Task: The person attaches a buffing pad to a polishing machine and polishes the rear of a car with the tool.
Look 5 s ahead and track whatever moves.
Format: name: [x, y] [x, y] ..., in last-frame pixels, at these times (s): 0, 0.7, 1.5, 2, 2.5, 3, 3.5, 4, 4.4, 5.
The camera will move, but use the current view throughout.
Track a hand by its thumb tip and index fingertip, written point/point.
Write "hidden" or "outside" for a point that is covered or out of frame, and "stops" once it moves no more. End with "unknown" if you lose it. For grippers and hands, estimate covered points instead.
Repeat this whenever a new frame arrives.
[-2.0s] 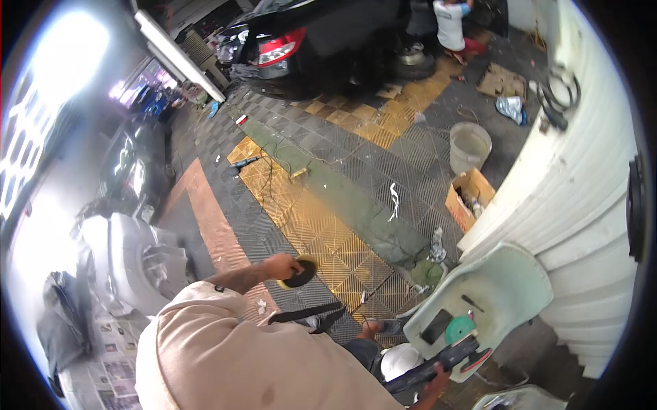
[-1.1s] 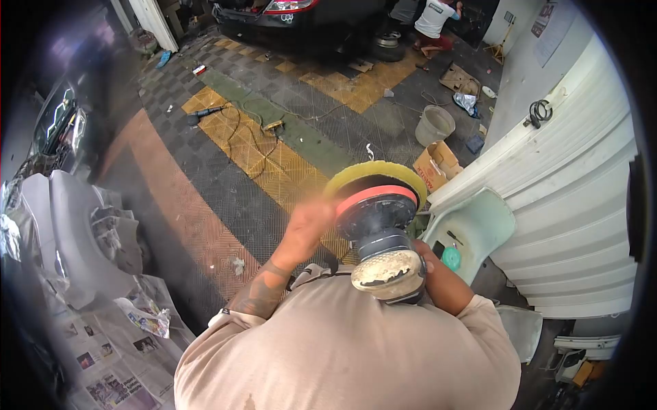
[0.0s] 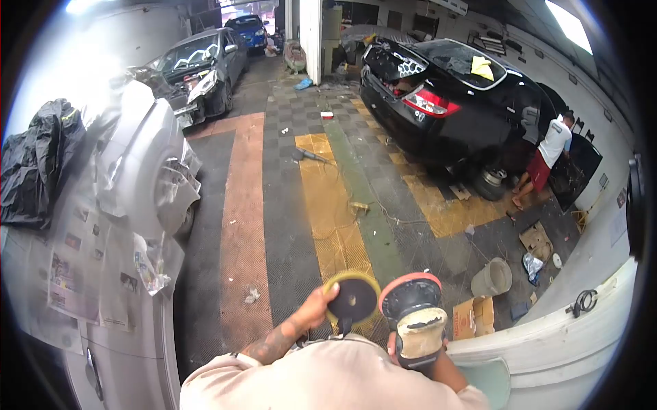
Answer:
yellow round buffing pad: [352, 300] [380, 264] [397, 264] [398, 269] [388, 289] [355, 261] [277, 171] [276, 122] [265, 88] [282, 55]
black and cream polishing machine: [417, 324] [405, 312] [406, 316] [400, 322] [388, 344] [362, 319] [292, 230] [279, 144] [272, 115] [271, 65]
left hand: [342, 290]/[350, 288] [357, 262]/[372, 260] [366, 273]/[382, 269] [358, 283]/[376, 278] [334, 272]/[372, 280] [349, 242]/[388, 253] [287, 152]/[327, 167] [274, 102]/[294, 110] [247, 77]/[268, 84] [271, 75]/[276, 77]
right hand: [449, 339]/[388, 341] [444, 322]/[386, 326] [444, 325]/[388, 336] [441, 328]/[392, 331] [426, 352]/[378, 348] [403, 327]/[351, 320] [321, 232]/[286, 234] [298, 139]/[275, 151] [286, 108]/[268, 120] [271, 63]/[268, 66]

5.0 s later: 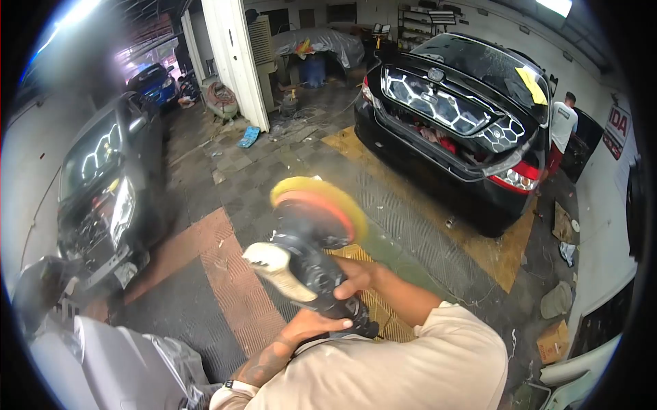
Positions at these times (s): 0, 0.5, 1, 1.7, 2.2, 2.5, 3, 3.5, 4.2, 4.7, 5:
yellow round buffing pad: [319, 205] [197, 126] [254, 95] [331, 86] [366, 86] [376, 89] [374, 76] [371, 69] [372, 72] [372, 86] [380, 99]
black and cream polishing machine: [306, 269] [204, 162] [252, 119] [328, 101] [360, 97] [369, 98] [364, 84] [362, 76] [362, 79] [362, 93] [369, 106]
left hand: [351, 324]/[347, 301] [242, 165]/[239, 158] [255, 125]/[265, 113] [317, 98]/[327, 94] [345, 95]/[359, 95] [352, 93]/[364, 95] [350, 80]/[362, 81] [351, 73]/[363, 75] [353, 77]/[365, 80] [351, 89]/[366, 92] [354, 98]/[367, 101]
right hand: [338, 297]/[301, 276] [257, 201]/[261, 177] [259, 145]/[267, 137] [316, 122]/[324, 121] [342, 118]/[354, 117] [348, 117]/[358, 118] [347, 100]/[357, 100] [348, 93]/[359, 94] [350, 97]/[361, 97] [345, 109]/[358, 109] [349, 115]/[358, 117]

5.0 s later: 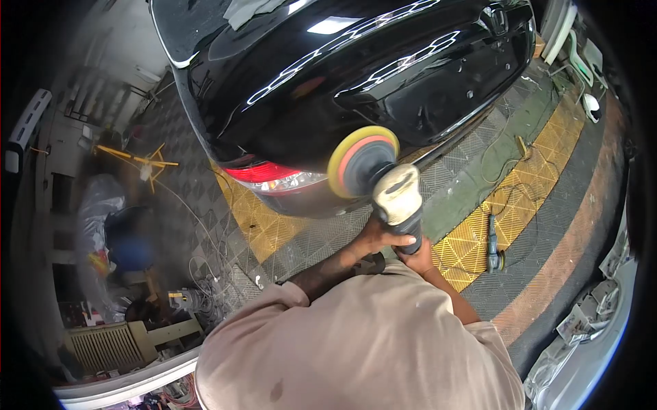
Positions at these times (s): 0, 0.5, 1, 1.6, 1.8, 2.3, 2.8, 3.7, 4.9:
yellow round buffing pad: [363, 161] [282, 166] [370, 167] [387, 167] [407, 159] [398, 139] [406, 120] [413, 116] [417, 106]
black and cream polishing machine: [394, 197] [314, 207] [395, 204] [413, 197] [433, 190] [438, 164] [442, 148] [446, 142] [435, 143]
left hand: [410, 241]/[409, 201] [347, 246]/[354, 208] [392, 249]/[398, 228] [422, 240]/[423, 223] [443, 229]/[442, 212] [464, 204]/[460, 185] [464, 193]/[463, 171] [469, 186]/[464, 166] [470, 179]/[467, 152]
right hand: [396, 249]/[402, 228] [357, 248]/[363, 232] [365, 260]/[371, 248] [387, 258]/[389, 248] [403, 252]/[404, 247] [447, 240]/[448, 230] [448, 225]/[451, 215] [456, 213]/[455, 205] [452, 206]/[453, 197]

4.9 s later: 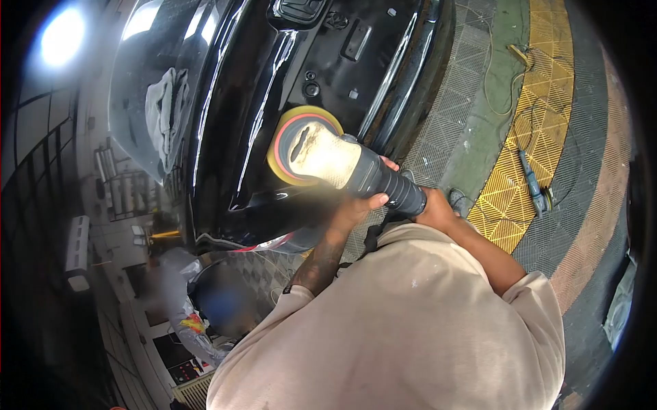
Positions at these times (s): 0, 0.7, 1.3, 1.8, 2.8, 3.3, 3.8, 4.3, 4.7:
yellow round buffing pad: [305, 146] [319, 139] [316, 144] [306, 149] [308, 140] [316, 138] [352, 152] [356, 155] [318, 150]
black and cream polishing machine: [346, 166] [365, 158] [360, 161] [345, 172] [345, 166] [353, 161] [389, 166] [394, 168] [363, 167]
left hand: [386, 198]/[382, 159] [401, 192]/[397, 163] [401, 196]/[395, 164] [390, 202]/[384, 166] [390, 199]/[385, 162] [399, 195]/[394, 162] [430, 197]/[427, 162] [433, 199]/[431, 167] [403, 200]/[397, 165]
right hand: [408, 213]/[409, 199] [407, 219]/[408, 207] [408, 220]/[409, 210] [401, 222]/[399, 209] [398, 219]/[396, 206] [401, 222]/[398, 207] [456, 224]/[454, 211] [458, 227]/[457, 214] [416, 226]/[412, 210]

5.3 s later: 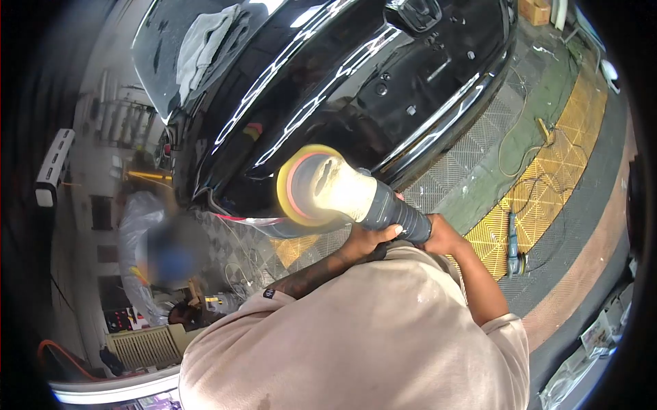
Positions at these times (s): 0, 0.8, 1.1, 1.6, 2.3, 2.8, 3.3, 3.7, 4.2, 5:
yellow round buffing pad: [312, 184] [303, 195] [321, 179] [323, 170] [312, 188] [341, 161] [336, 156] [352, 146] [356, 146] [342, 176]
black and cream polishing machine: [357, 198] [346, 208] [364, 198] [364, 194] [353, 203] [383, 182] [376, 178] [393, 174] [401, 170] [386, 194]
left hand: [401, 230]/[395, 194] [388, 241]/[383, 199] [399, 236]/[398, 194] [398, 234]/[401, 195] [395, 236]/[395, 204] [410, 227]/[412, 197] [410, 224]/[413, 187] [411, 219]/[411, 194] [423, 216]/[420, 188] [411, 235]/[409, 206]

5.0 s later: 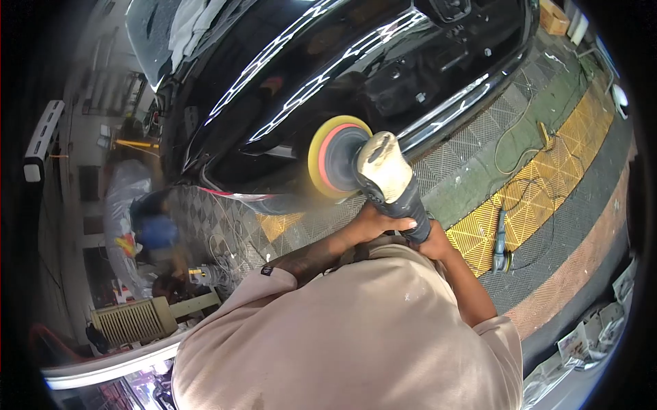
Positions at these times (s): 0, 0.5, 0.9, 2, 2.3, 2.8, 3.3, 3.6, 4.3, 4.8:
yellow round buffing pad: [340, 156] [299, 176] [323, 156] [337, 150] [318, 169] [285, 182] [242, 190] [274, 177] [263, 184] [257, 185]
black and cream polishing machine: [385, 179] [347, 190] [367, 180] [381, 175] [358, 196] [318, 215] [271, 223] [303, 215] [296, 215] [288, 215]
left hand: [409, 225]/[409, 195] [389, 230]/[386, 193] [400, 227]/[403, 188] [406, 222]/[409, 189] [385, 238]/[391, 200] [328, 255]/[335, 216] [282, 259]/[283, 223] [301, 258]/[306, 227] [302, 263]/[312, 230] [293, 262]/[302, 228]
right hand: [408, 244]/[408, 233] [406, 246]/[408, 231] [414, 242]/[415, 228] [406, 239]/[408, 228] [392, 244]/[397, 230] [354, 243]/[361, 227] [321, 247]/[324, 232] [319, 256]/[325, 241] [322, 263]/[329, 251] [324, 259]/[333, 247]

